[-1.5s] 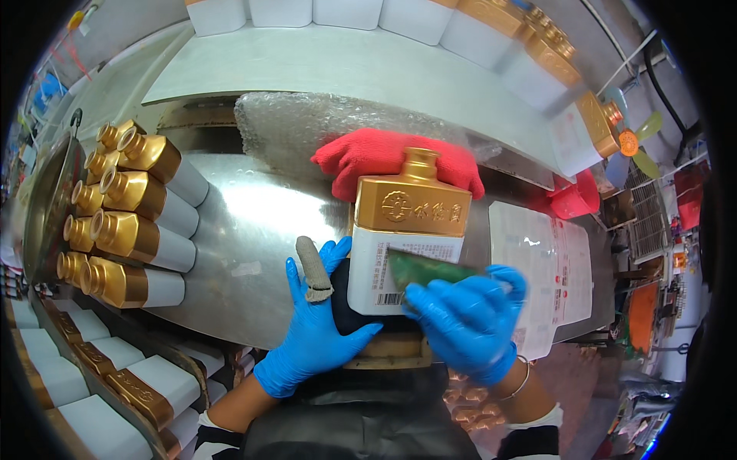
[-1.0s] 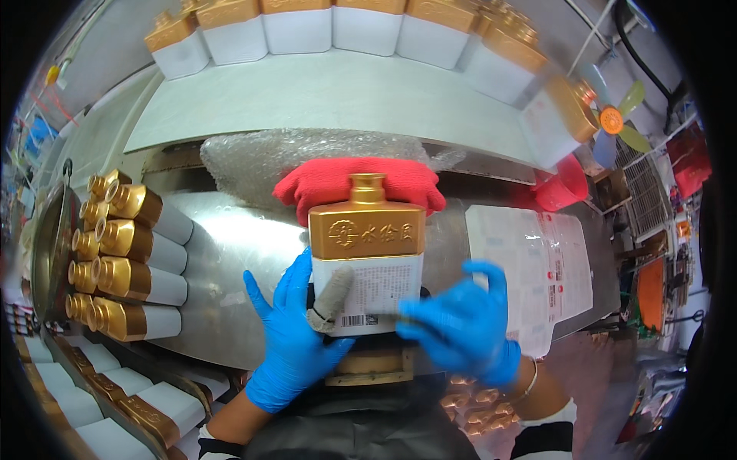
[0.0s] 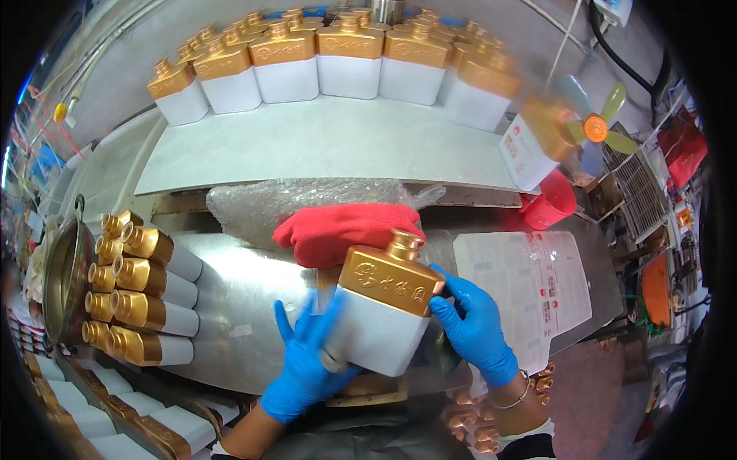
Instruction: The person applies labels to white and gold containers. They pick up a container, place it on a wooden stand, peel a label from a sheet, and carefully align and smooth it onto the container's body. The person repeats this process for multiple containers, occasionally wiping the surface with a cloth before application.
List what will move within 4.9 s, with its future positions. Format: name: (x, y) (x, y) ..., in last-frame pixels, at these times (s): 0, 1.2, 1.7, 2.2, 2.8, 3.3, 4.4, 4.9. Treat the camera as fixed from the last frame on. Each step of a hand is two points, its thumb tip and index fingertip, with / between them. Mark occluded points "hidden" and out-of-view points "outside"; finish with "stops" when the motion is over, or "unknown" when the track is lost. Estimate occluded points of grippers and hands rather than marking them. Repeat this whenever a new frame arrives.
white and gold bottle: (383, 308) (324, 297) (322, 301) (330, 300) (334, 302) (333, 302) (340, 301) (346, 300)
green scraper card: (447, 351) (541, 329) (499, 324) (522, 311) (525, 314) (519, 312) (515, 273) (509, 276)
clear label with red logo: hidden (546, 290) (503, 252) (501, 258) (500, 262) (496, 264) (467, 263) (468, 263)
left hand: (366, 353)/(347, 309) (328, 350)/(307, 324) (330, 352)/(309, 327) (333, 352)/(315, 327) (335, 355)/(317, 325) (336, 355)/(312, 320) (343, 353)/(322, 322) (349, 352)/(325, 316)
right hand: (432, 300)/(432, 275) (544, 284)/(542, 290) (498, 280)/(504, 264) (512, 271)/(510, 253) (506, 280)/(503, 260) (502, 275)/(502, 256) (490, 244)/(488, 237) (484, 245)/(491, 231)

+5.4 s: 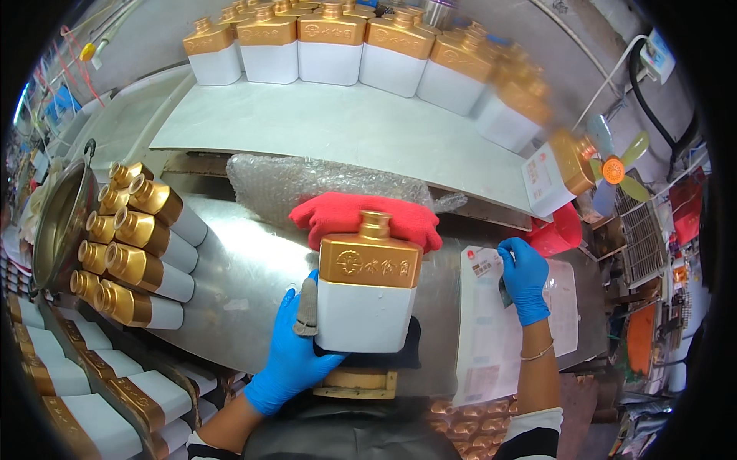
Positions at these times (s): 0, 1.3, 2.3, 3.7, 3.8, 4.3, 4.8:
green scraper card: (506, 292) (400, 346) (412, 343) (457, 326) (455, 317) (421, 312) (423, 308)
clear label with red logo: (483, 263) (352, 315) (362, 319) stops
left hand: (345, 343)/(318, 277) (357, 330)/(333, 281) (345, 312)/(325, 269) (342, 312)/(313, 258) (338, 314)/(311, 258) (338, 318)/(312, 261) (339, 318)/(313, 264)
right hand: (500, 251)/(505, 246) (382, 319)/(391, 304) (387, 328)/(410, 334) (480, 293)/(450, 298) (474, 303)/(454, 299) (429, 310)/(435, 297) (430, 308)/(438, 295)

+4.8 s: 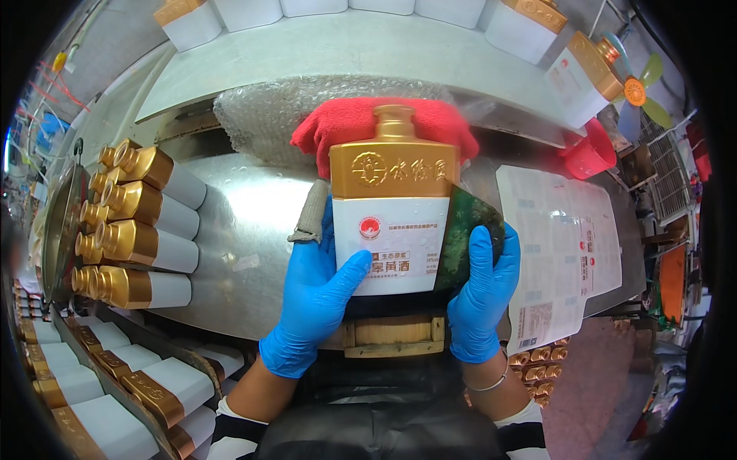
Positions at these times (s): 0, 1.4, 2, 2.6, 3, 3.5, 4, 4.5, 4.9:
green scraper card: (466, 235) (463, 253) (375, 299) (442, 269) (570, 257) (585, 227) (585, 222) (569, 221) (553, 211)
small clear label strip: hidden hidden hidden hidden hidden hidden (564, 187) (557, 186) (515, 158)
left hand: (366, 254)/(327, 194) (375, 268)/(328, 189) (370, 296)/(298, 200) (375, 299)/(383, 247) (295, 295)/(301, 267) (267, 250)/(277, 225) (292, 248)/(295, 219) (268, 239)/(277, 212) (276, 191)/(265, 150)
right hand: (476, 233)/(482, 217) (463, 254)/(477, 249) (387, 322)/(366, 311) (456, 301)/(434, 290) (578, 214)/(565, 230) (560, 205)/(557, 182) (558, 198)/(563, 183) (556, 186)/(560, 185) (514, 159)/(514, 154)

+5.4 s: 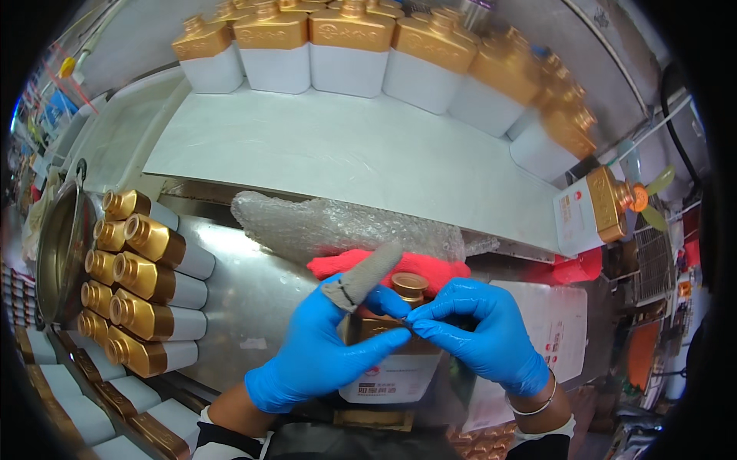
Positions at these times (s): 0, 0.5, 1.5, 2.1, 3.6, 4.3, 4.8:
green scraper card: (484, 357) (442, 357) (451, 362) (475, 340) (467, 340) stops
small clear label strip: (407, 323) (408, 305) (406, 304) hidden hidden hidden hidden
left hand: (400, 338)/(395, 252) (396, 308)/(387, 262) (386, 301)/(383, 243) (377, 303)/(382, 251) (387, 299)/(400, 271) (388, 300)/(401, 267) (387, 298)/(405, 256)
right hand: (421, 330)/(417, 319) (423, 310)/(431, 309) (426, 303)/(431, 302) (427, 313)/(419, 275) (424, 302)/(418, 276) stops

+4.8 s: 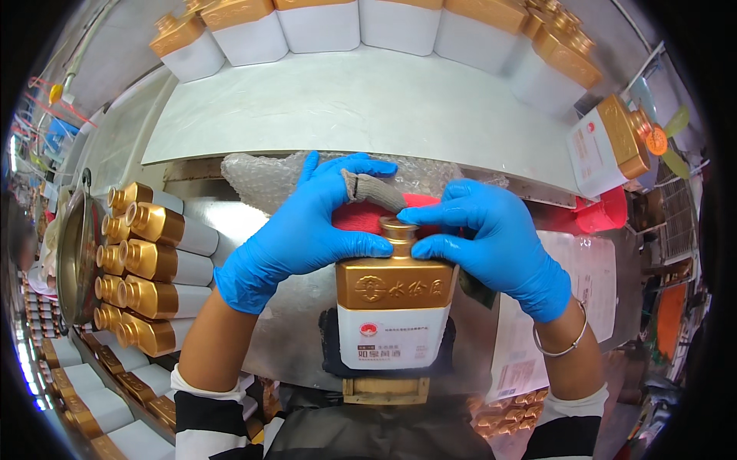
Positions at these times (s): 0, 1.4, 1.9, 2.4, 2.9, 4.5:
white and gold bottle: (394, 305) (394, 305) (393, 303) (411, 380) outside (486, 435)
green scraper card: (477, 289) (463, 285) (474, 288) (492, 453) outside (479, 439)
left hand: (381, 250)/(397, 200) (418, 309)/(389, 248) (344, 308)/(357, 215) (367, 356)/(317, 347) (366, 292)/(337, 256) (520, 375)/(561, 361)
right hand: (424, 248)/(414, 220) (435, 222)/(421, 209) (411, 221)/(409, 213) (471, 442)/(486, 425) outside (497, 433)/(493, 439)

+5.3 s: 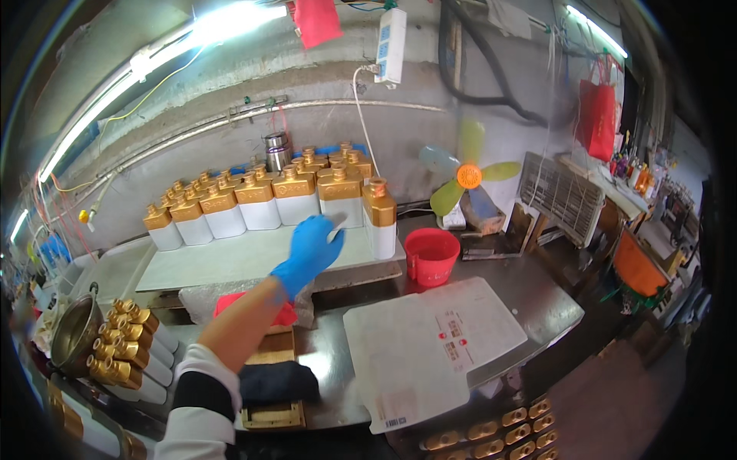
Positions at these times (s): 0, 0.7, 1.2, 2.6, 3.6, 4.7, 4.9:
white and gold bottle: (341, 198) (332, 204) (254, 352) (270, 365) (277, 352) stops
clear label with barcode: (397, 409) (397, 409) (397, 409) (423, 417) (255, 360) (262, 362) (263, 362)
left hand: (341, 232)/(342, 223) (329, 191)/(324, 183) (240, 318)/(235, 295) (248, 370)/(237, 348) (265, 370)/(256, 353) (254, 361)/(244, 344) (255, 361)/(245, 345)
right hand: outside (547, 413)/(528, 424) (289, 390)/(291, 364) (452, 425)/(452, 432) (279, 361)/(281, 354) (278, 366)/(300, 338) (281, 364)/(302, 338)

